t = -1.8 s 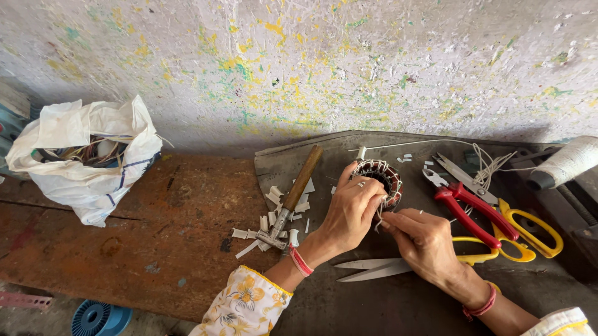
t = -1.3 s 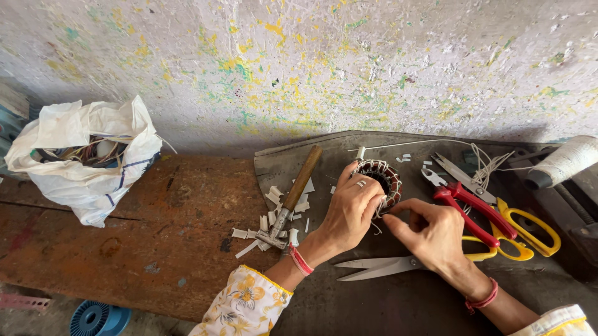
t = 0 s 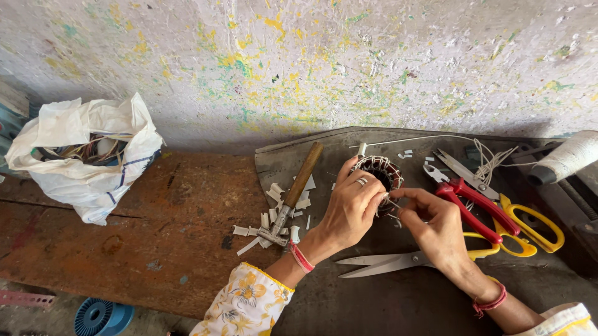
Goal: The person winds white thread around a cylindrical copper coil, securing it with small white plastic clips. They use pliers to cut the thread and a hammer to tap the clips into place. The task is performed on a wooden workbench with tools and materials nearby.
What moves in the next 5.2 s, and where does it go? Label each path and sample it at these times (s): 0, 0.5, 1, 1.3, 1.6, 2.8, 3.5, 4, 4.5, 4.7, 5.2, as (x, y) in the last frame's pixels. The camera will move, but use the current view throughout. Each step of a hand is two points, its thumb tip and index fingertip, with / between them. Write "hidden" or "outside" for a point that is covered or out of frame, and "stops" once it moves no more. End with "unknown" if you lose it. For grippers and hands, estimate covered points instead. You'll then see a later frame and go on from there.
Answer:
white binding thread: (393, 209) (382, 222) (392, 209) (403, 213) (402, 220) (404, 182) (402, 179) (405, 181) (406, 204) (391, 193) (391, 196)
left hand: (384, 194)/(383, 193) (383, 197)/(385, 195) (381, 214)/(385, 209) (399, 223)/(384, 203) (401, 226)/(381, 204) (392, 211)/(392, 199) (390, 205)/(389, 198) (384, 193)/(386, 191) (385, 193)/(383, 193) (384, 193)/(382, 193) (385, 208)/(384, 179)
right hand: (405, 213)/(395, 195) (392, 219)/(398, 176) (410, 199)/(416, 164) (418, 196)/(412, 166) (419, 203)/(398, 178) (409, 159)/(399, 137) (407, 158)/(397, 139) (412, 161)/(402, 139) (423, 169)/(421, 160) (391, 204)/(389, 183) (393, 186)/(400, 182)

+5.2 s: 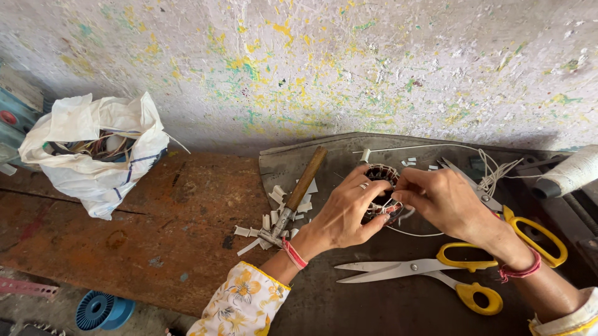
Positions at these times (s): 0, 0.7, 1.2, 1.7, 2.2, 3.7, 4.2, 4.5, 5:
white binding thread: (392, 205) (393, 214) (389, 202) (388, 203) (387, 204) (399, 198) (407, 192) (415, 192) (396, 199)
left hand: (386, 217)/(386, 188) (391, 230)/(382, 207) (400, 226)/(380, 209) (394, 222)/(375, 213) (393, 223)/(378, 211) (385, 204)/(384, 202) (380, 199)/(377, 204) stops
right hand: (394, 195)/(401, 192) (406, 217)/(408, 219) (404, 169)/(407, 195) (377, 207)/(380, 225) (400, 166)/(401, 190) (407, 162)/(408, 184) (436, 188)/(430, 190) (447, 184)/(440, 182) (459, 172)/(453, 163)

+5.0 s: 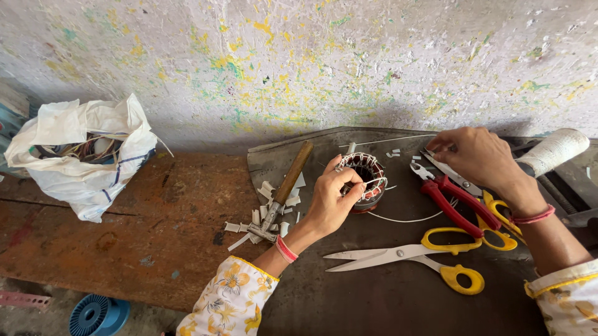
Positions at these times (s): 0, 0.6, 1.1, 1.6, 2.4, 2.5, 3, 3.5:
white binding thread: (378, 183) (379, 181) (378, 181) (381, 178) (381, 182) (384, 184) (386, 190) (392, 178)
right hand: (437, 156)/(432, 149) (395, 194)/(391, 176) (392, 190)/(390, 180) (394, 181)/(391, 176) (400, 183)/(392, 179) (402, 187)/(394, 181) (398, 192)/(399, 186) (412, 174)/(408, 169)

